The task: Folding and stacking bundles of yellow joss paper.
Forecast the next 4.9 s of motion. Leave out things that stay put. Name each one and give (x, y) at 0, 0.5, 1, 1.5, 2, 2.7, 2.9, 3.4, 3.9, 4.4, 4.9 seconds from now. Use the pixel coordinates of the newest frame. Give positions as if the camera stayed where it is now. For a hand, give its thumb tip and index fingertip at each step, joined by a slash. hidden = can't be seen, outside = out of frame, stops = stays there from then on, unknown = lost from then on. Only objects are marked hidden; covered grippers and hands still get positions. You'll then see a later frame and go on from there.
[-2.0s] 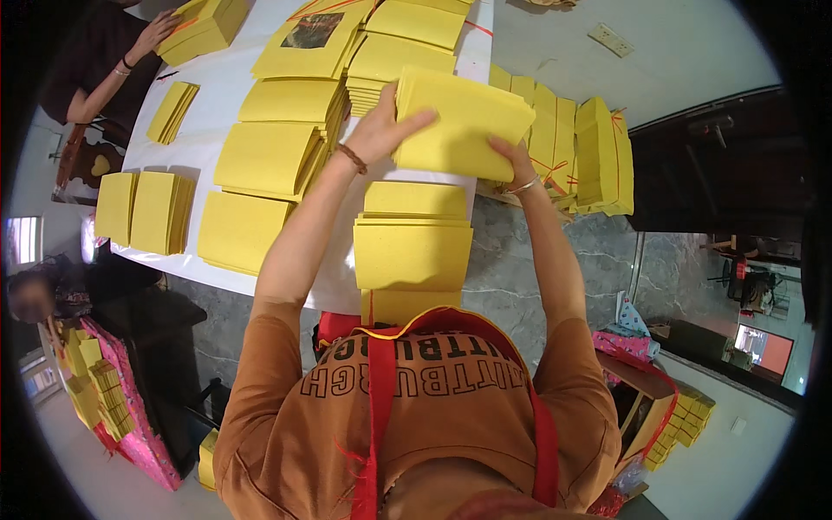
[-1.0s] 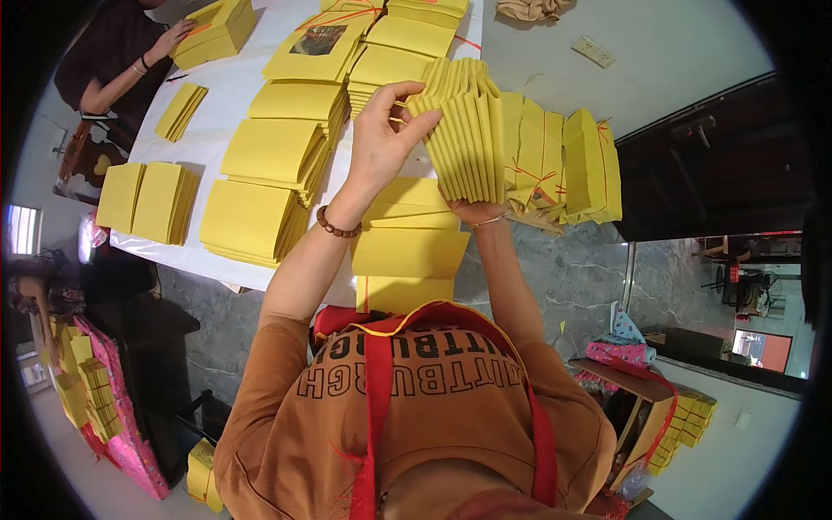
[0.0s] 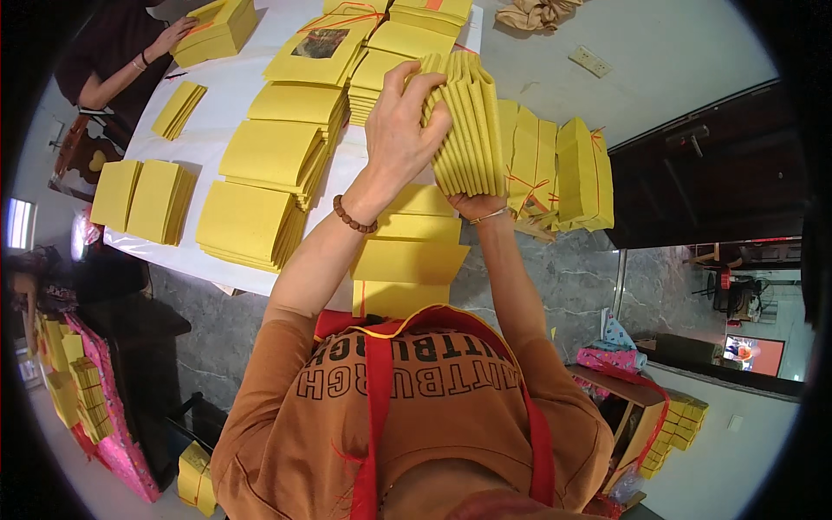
thick stack of folded yellow joss paper: (463, 125) (445, 126) (410, 132) (393, 155) (432, 136) (452, 117) (452, 142) (443, 152) (470, 117) (453, 95) (419, 49)
left hand: (439, 105)/(439, 78) (390, 104)/(381, 81) (387, 161)/(383, 133) (365, 173)/(364, 170) (400, 168)/(395, 123) (433, 147)/(413, 92) (432, 165)/(422, 104) (425, 184)/(418, 126) (458, 136)/(435, 101) (444, 80)/(430, 81) (420, 23)/(420, 35)
right hand: (489, 145)/(459, 133) (470, 148)/(465, 131) (430, 170)/(458, 127) (412, 189)/(437, 141) (441, 170)/(459, 132) (485, 179)/(501, 118) (448, 181)/(464, 133) (432, 182)/(455, 146) (466, 145)/(470, 118) (459, 95)/(451, 85) (455, 28)/(437, 38)

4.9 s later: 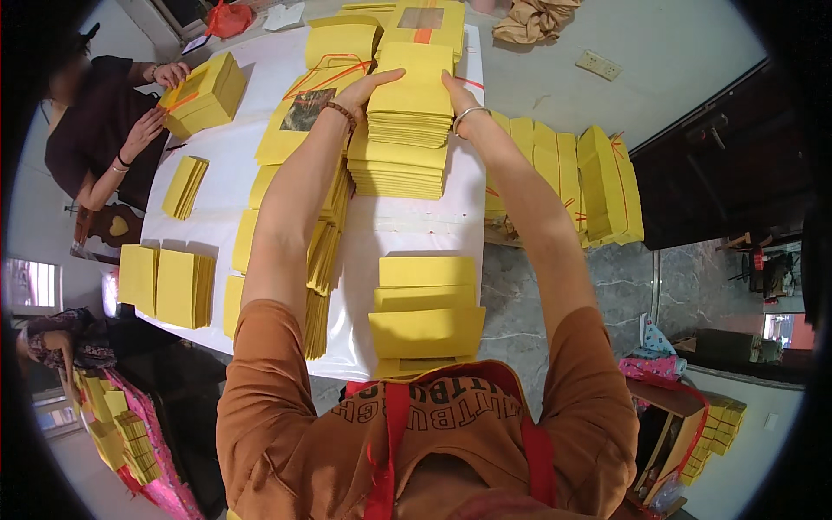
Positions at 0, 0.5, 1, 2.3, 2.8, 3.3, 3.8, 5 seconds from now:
left hand: (404, 70)/(409, 81) (403, 85)/(395, 98) (427, 147)/(421, 98) (411, 155)/(425, 97) (402, 155)/(425, 101) (403, 142)/(425, 91) (403, 140)/(431, 85) (390, 62)/(375, 61)
right hand: (444, 67)/(428, 79) (433, 85)/(426, 100) (427, 92)/(435, 106) (416, 196)/(442, 144) (416, 199)/(441, 148) (416, 189)/(437, 146) (418, 188)/(441, 138) (447, 76)/(449, 72)

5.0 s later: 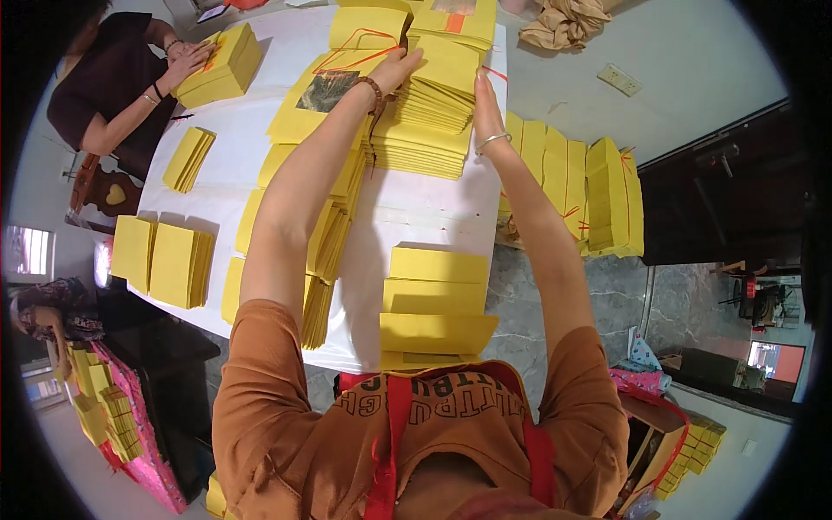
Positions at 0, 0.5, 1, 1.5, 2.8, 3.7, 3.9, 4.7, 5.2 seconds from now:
thick stack of folded yellow joss paper: (438, 84) (438, 81) (433, 118) stops
folded yellow joss paper bundle: (437, 330) (437, 330) (437, 330) (437, 330) (432, 310) (451, 332) (445, 332) (441, 299) (420, 195)
left hand: (422, 52)/(405, 49) (438, 62)/(409, 51) (395, 37)/(398, 27) (374, 326)/(385, 276) (405, 321)/(376, 279) (404, 332)/(393, 314) (413, 337)/(399, 302) (405, 289)/(400, 294) (390, 205)/(384, 193)
right hand: (481, 75)/(479, 70) (489, 83)/(475, 80) (528, 113)/(509, 100) (523, 329)/(514, 292) (465, 323)/(482, 298) (471, 335)/(510, 288) (460, 343)/(478, 307) (460, 316)/(473, 286) (454, 208)/(469, 180)

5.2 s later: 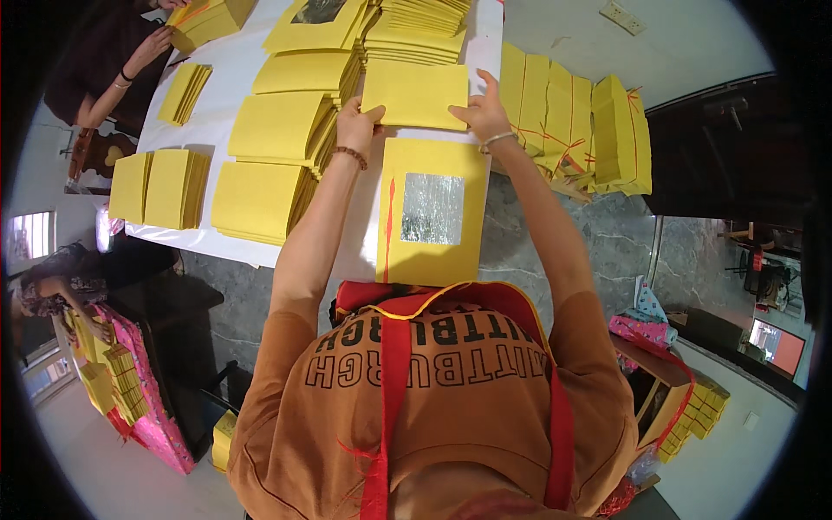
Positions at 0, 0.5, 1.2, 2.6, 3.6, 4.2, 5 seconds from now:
left hand: (385, 108)/(378, 98) (384, 119)/(375, 97) (423, 128)/(424, 96) (364, 193)/(371, 183) (392, 236)/(372, 205) (385, 289)/(394, 270) (381, 256)/(380, 259)
right hand: (450, 108)/(464, 84) (436, 121)/(437, 103) (430, 133)/(434, 110) (469, 121)/(464, 105) (473, 221)/(480, 197) (444, 267)/(443, 256) (474, 252)/(451, 251)

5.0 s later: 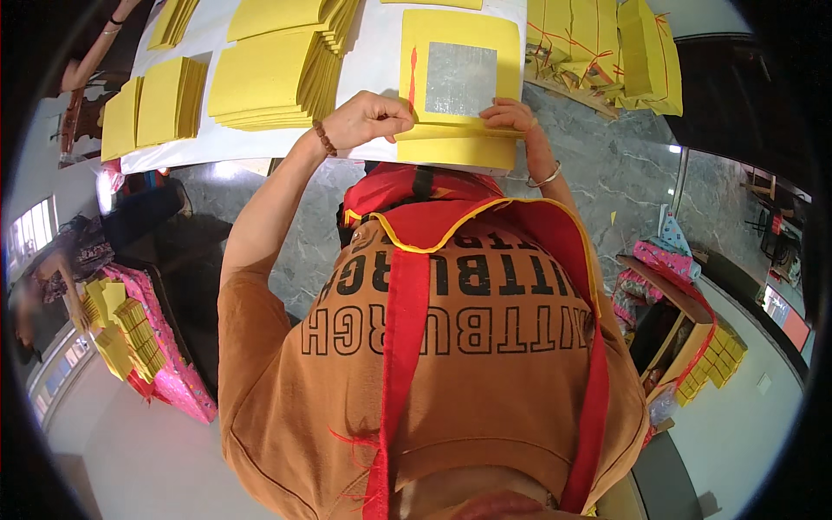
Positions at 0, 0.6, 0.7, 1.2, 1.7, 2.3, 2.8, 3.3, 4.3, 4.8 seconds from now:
folded yellow joss paper bundle: (456, 140) (458, 138) (458, 139) (461, 128) (463, 126) (464, 126) (465, 119) (466, 123) (461, 93) (458, 89)
left hand: (409, 125)/(407, 132) (406, 121)/(410, 130) (406, 122)/(410, 130) (412, 135)/(430, 115) (407, 169)/(443, 134) (405, 166)/(437, 138) (408, 123)/(400, 118) (394, 125)/(419, 102) (407, 95)/(395, 109) (405, 82)/(400, 99)
right hand: (517, 122)/(489, 124) (489, 139)/(485, 117) (489, 138)/(485, 116) (495, 131)/(488, 118) (495, 130)/(487, 117) (497, 130)/(487, 117) (501, 144)/(492, 117) (496, 132)/(488, 118) (498, 113)/(501, 96) (495, 107)/(505, 85)

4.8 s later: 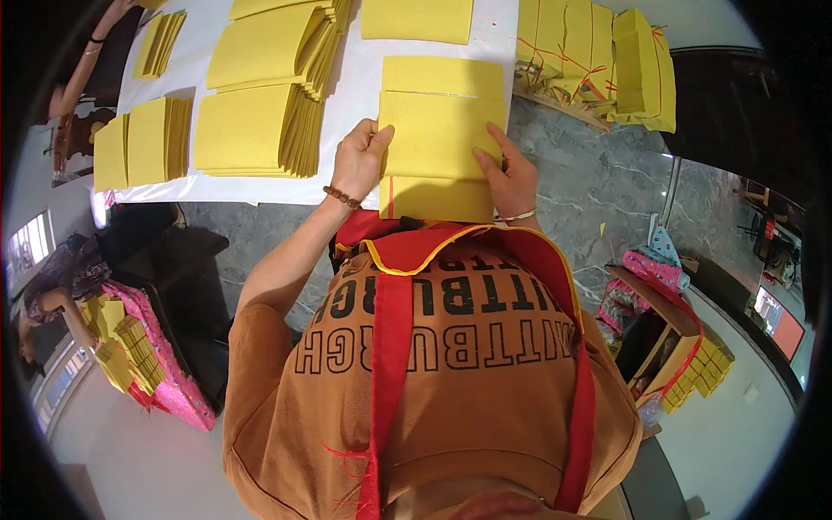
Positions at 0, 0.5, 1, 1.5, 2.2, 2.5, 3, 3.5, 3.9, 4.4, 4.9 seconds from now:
folded yellow joss paper bundle: (441, 135) (440, 136) (442, 136) (439, 134) (435, 135) (434, 133) (434, 132) outside (415, 11) (417, 16) (420, 18)
left hand: (387, 129)/(383, 145) (386, 135)/(379, 131) (464, 163)/(467, 114) (435, 152)/(444, 110) (434, 164)/(436, 115) (434, 175)/(433, 123) (434, 164)/(453, 132) (406, 18)/outside (406, 34)/(434, 8) (425, 46)/(428, 12) (421, 59)/(428, 46)
right hand: (477, 155)/(489, 129) (476, 153)/(487, 127) (478, 155)/(489, 132) (407, 174)/(425, 131) (411, 173)/(419, 131) (433, 166)/(453, 123) (472, 166)/(468, 127) (526, 133)/(513, 120) (512, 140)/(504, 128) (493, 144)/(502, 125) (467, 161)/(470, 144)

